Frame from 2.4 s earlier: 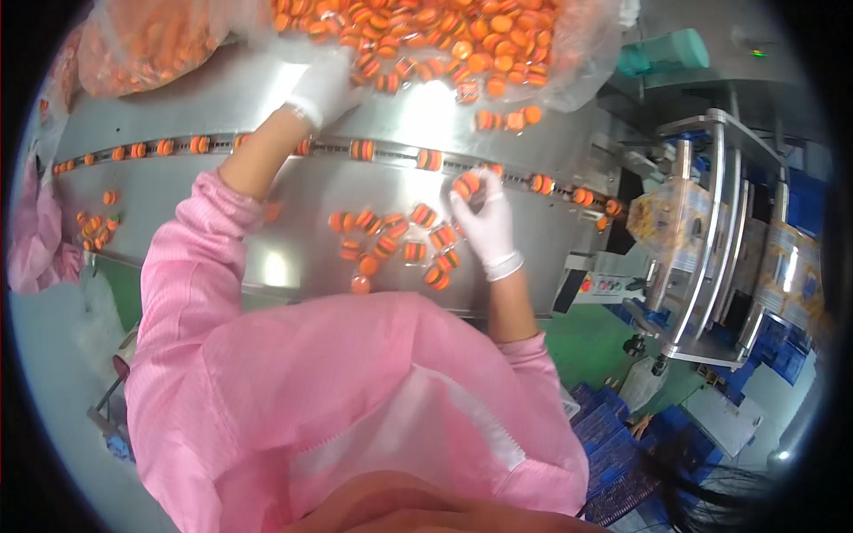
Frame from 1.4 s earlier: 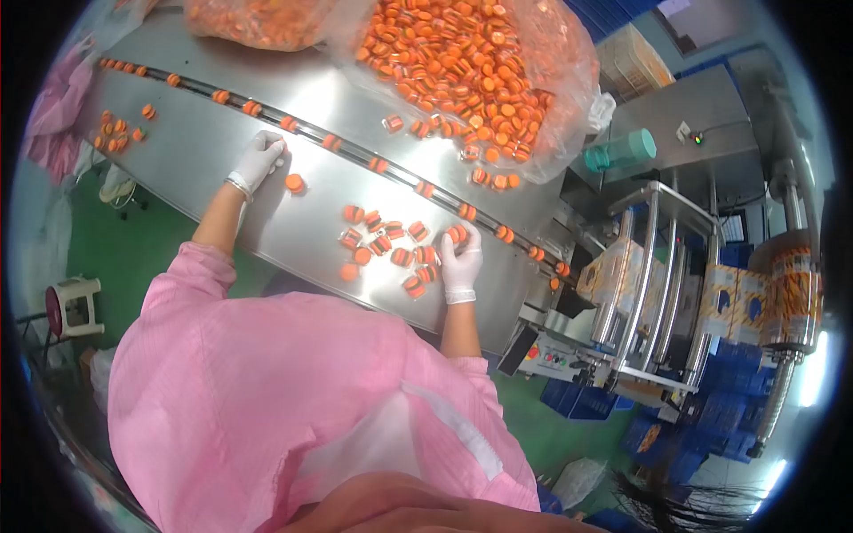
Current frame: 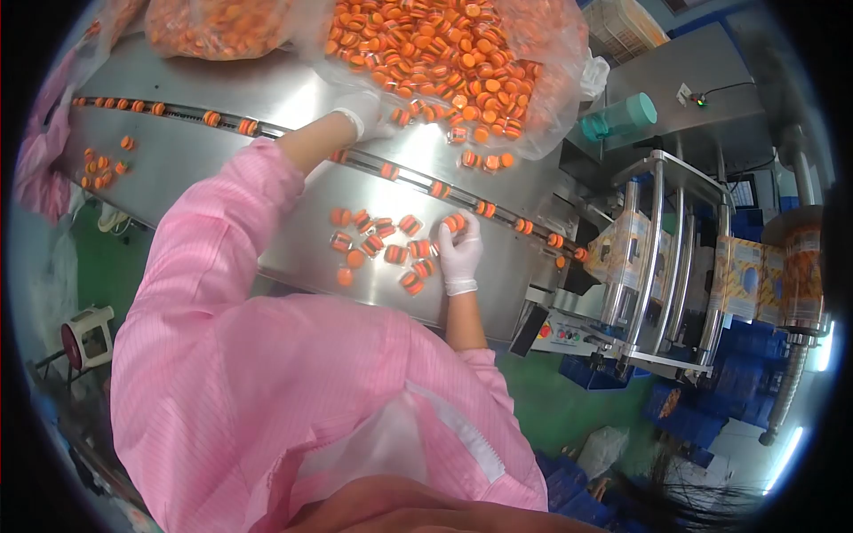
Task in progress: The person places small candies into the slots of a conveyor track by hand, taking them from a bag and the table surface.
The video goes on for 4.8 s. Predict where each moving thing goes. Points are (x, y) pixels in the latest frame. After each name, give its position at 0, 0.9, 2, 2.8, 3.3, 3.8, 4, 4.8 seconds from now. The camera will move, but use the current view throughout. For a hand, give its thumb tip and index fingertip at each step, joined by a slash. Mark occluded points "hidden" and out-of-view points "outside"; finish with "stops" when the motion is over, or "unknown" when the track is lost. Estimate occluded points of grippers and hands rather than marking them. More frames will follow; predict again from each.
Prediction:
orange burger-shaped candy: (454, 224) (455, 224) (456, 224) (452, 221) (441, 225) (358, 185) (321, 168) (220, 186)
orange burger-shaped candy: hidden hidden hidden (225, 149) (204, 115) hidden hidden hidden
left hand: (389, 135)/(373, 108) (231, 124)/(231, 121) (388, 92)/(389, 72) (222, 134)/(225, 126) (199, 107)/(203, 104) (338, 183)/(350, 153) (330, 175)/(336, 162) (227, 181)/(225, 178)
right hand: (443, 225)/(457, 213) (444, 228)/(458, 212) (444, 225)/(458, 213) (441, 224)/(459, 213) (427, 223)/(442, 217) (339, 165)/(358, 172) (335, 161)/(335, 175) (418, 81)/(417, 57)

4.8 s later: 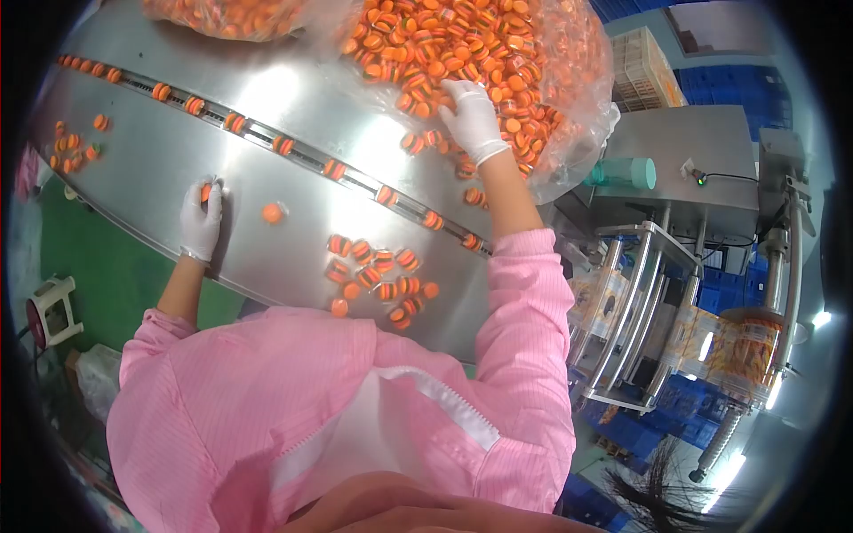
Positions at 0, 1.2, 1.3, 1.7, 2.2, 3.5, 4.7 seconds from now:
orange burger-shaped candy: (207, 193) (221, 189) (223, 189) (224, 190) (226, 185) (204, 179) (222, 183)
orange burger-shaped candy: (446, 103) (355, 157) (320, 146) (256, 134) hidden hidden hidden
left hand: (215, 189)/(211, 183) (214, 181)/(218, 172) (215, 180)/(219, 174) (219, 181)/(221, 175) (221, 177)/(225, 170) (216, 176)/(211, 161) (219, 182)/(221, 167)
right hand: (442, 110)/(447, 82) (357, 161)/(351, 147) (319, 150)/(315, 135) (259, 136)/(272, 120) (412, 147)/(412, 145) (461, 267)/(472, 259) (452, 261)/(463, 252)

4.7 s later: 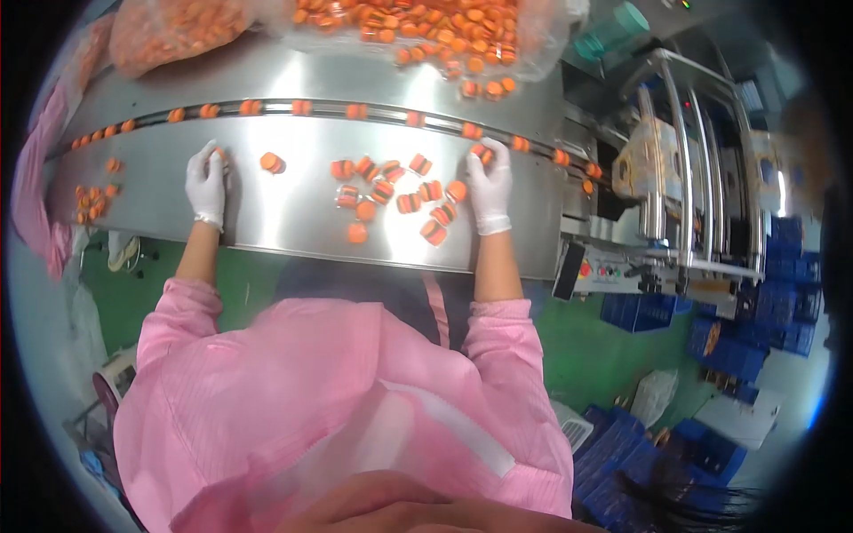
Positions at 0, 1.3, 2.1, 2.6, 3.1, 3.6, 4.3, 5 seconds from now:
orange burger-shaped candy: (272, 163) (272, 163) (256, 146) (256, 146) (235, 139) (188, 111) hidden hidden
left hand: (216, 155)/(216, 144) (257, 121)/(246, 113) (247, 144)/(257, 136) (246, 141)/(257, 135) (226, 136)/(233, 129) (183, 107)/(183, 108) (354, 174)/(344, 160) (244, 95)/(232, 86)

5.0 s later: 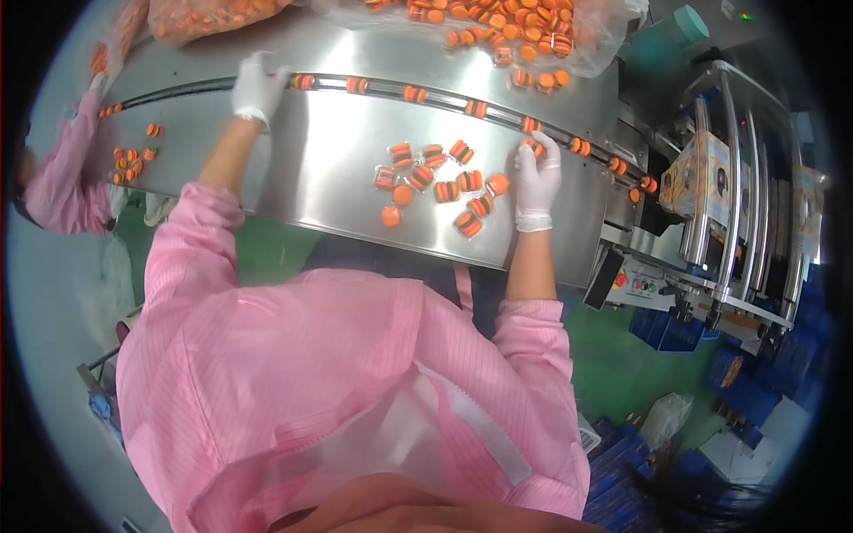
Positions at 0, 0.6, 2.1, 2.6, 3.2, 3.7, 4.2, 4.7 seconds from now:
orange burger-shaped candy: (533, 148) (535, 148) (517, 119) (416, 91) hidden hidden hidden hidden
orange burger-shaped candy: (401, 156) (327, 80) hidden hidden hidden hidden hidden hidden
orange burger-shaped candy: (385, 179) (385, 179) (323, 87) hidden hidden hidden hidden hidden
orange burger-shaped candy: hidden hidden hidden hidden (432, 33) (425, 60) (418, 88) hidden
orange burger-shaped candy: (521, 79) (521, 79) (521, 79) (521, 79) (513, 78) (441, 91) (480, 100) hidden
left hand: (285, 69)/(273, 60) (318, 75)/(327, 67) (317, 81)/(320, 81) (467, 49)/(462, 23) (452, 36)/(443, 30) (389, 65)/(388, 69) (422, 98)/(416, 87) (475, 52)/(466, 29)
right hand: (526, 147)/(535, 134) (528, 147)/(535, 135) (509, 124)/(518, 106) (412, 94)/(424, 88) (503, 79)/(517, 72) (435, 93)/(446, 78) (469, 98)/(500, 80) (480, 61)/(502, 54)

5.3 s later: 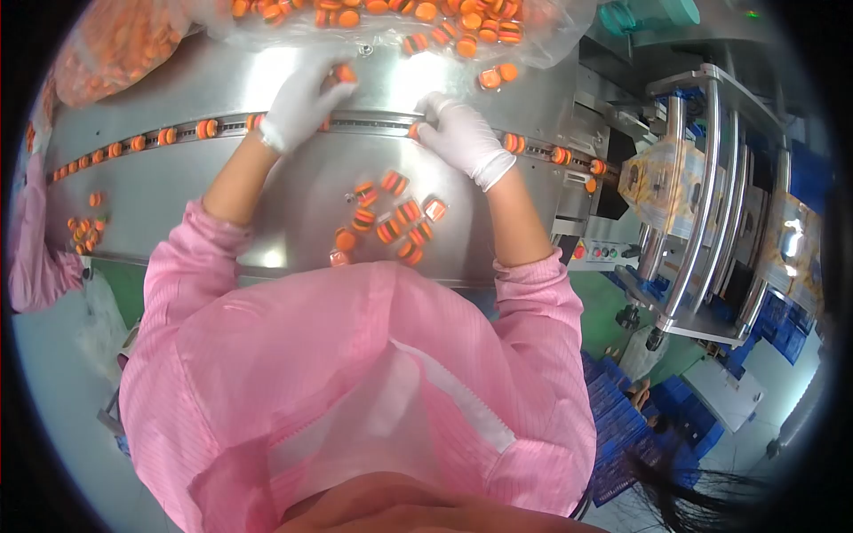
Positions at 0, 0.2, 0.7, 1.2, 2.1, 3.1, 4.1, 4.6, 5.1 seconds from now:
orange burger-shaped candy: (344, 75) (321, 130) (296, 159) (294, 164) (285, 154) (290, 161) stops
orange burger-shaped candy: (489, 79) (489, 79) (489, 79) (487, 75) (483, 162) (459, 181) stops
heap of orange candies in a clear bag: (407, 11) (407, 11) (407, 11) (407, 11) (407, 11) (407, 11) outside outside outside
left hand: (348, 85)/(346, 57) (325, 140)/(322, 112) (302, 171)/(299, 145) (300, 171)/(299, 148) (292, 164)/(285, 144) (297, 168)/(293, 149) unknown
right hand: (421, 128)/(423, 112) (467, 129)/(488, 117) (528, 147)/(545, 146) (475, 73)/(501, 77) (474, 166)/(491, 168) (512, 28)/(524, 9) outside outside outside

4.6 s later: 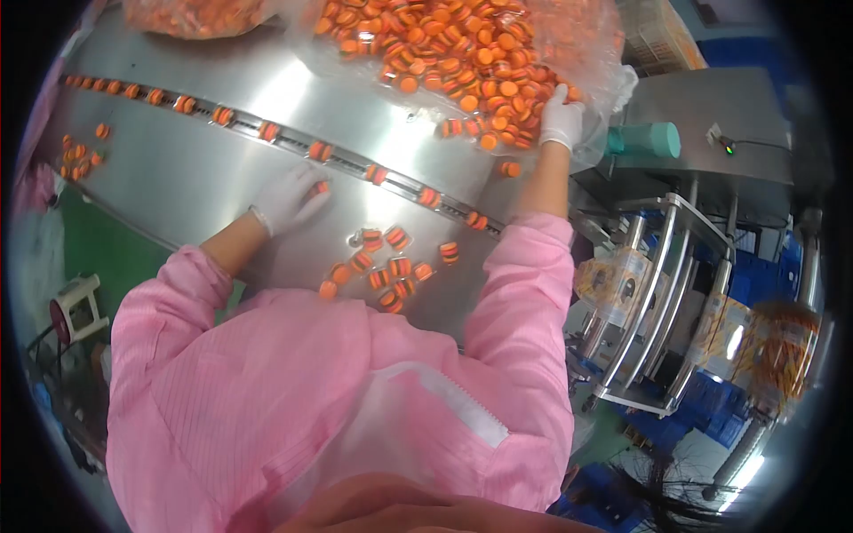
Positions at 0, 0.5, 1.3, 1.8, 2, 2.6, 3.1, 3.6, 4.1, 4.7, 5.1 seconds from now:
orange burger-shaped candy: (321, 187) (320, 188) (323, 186) (323, 186) (324, 186) (323, 188) (323, 188) (323, 187) (322, 187) (315, 176) (263, 128)
orange burger-shaped candy: hidden hidden hidden hidden hidden hidden hidden hidden hidden (463, 143) (486, 156)
heap of orange candies in a clear bag: (446, 56) (449, 40) (448, 58) (450, 67) (454, 64) (436, 67) (435, 78) (466, 93) stops
left hand: (323, 196)/(324, 178) (324, 196)/(323, 181) (327, 195)/(328, 178) (328, 193)/(327, 176) (326, 192)/(330, 176) (325, 193)/(329, 175) (327, 192)/(329, 175) (328, 194)/(328, 178) (326, 196)/(326, 179) (321, 188)/(319, 170) (261, 128)/(256, 115)
right hand: (564, 85)/(570, 106) (568, 83)/(558, 100) (550, 67)/(550, 66) (546, 60)/(554, 64) (549, 47)/(550, 59) (514, 41)/(500, 35) (492, 39)/(489, 51) (473, 190)/(471, 158) (466, 180)/(468, 166) (466, 165)/(464, 158) (484, 163)/(486, 146)

